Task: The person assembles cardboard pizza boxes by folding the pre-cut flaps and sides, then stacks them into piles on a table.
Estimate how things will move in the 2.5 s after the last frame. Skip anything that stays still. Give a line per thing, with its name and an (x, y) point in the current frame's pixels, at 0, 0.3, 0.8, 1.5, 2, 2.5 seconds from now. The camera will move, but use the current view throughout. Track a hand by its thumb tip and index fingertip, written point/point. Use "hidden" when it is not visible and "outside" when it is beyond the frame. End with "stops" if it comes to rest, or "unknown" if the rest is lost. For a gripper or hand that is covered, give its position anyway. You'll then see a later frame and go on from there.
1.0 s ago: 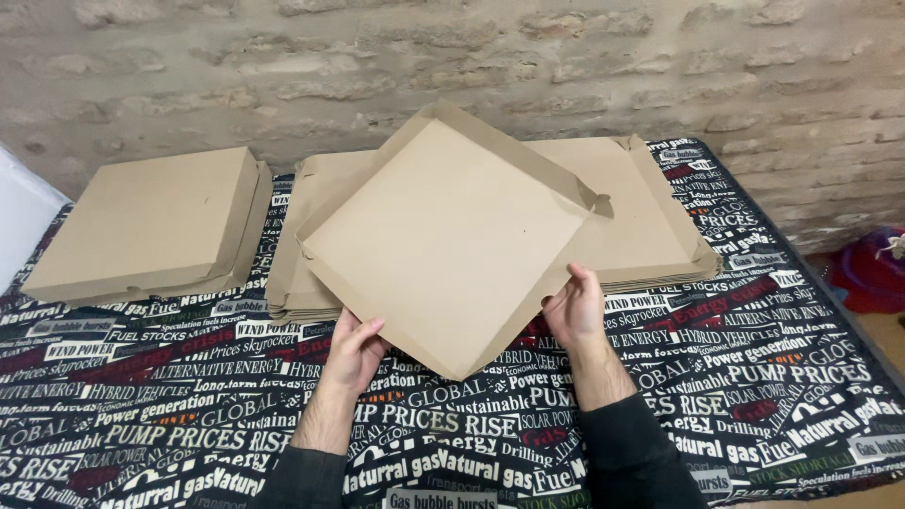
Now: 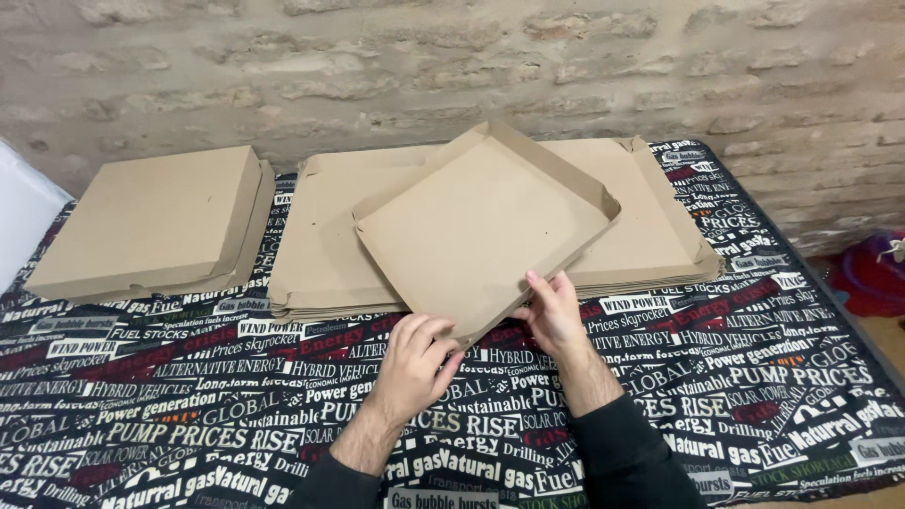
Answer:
brown cardboard pizza box tray: (484, 233) (491, 229) (480, 278) (458, 233) (480, 224) (487, 219)
left hand: (464, 354)/(456, 347) (463, 360)/(460, 351) (319, 297)/(358, 287) (381, 310)/(379, 290) (458, 352)/(440, 342) (448, 348)/(442, 346)
right hand: (528, 271)/(528, 263) (541, 265)/(539, 257) (591, 247)/(564, 240) (533, 282)/(517, 259) (512, 286)/(520, 272) (523, 277)/(532, 266)

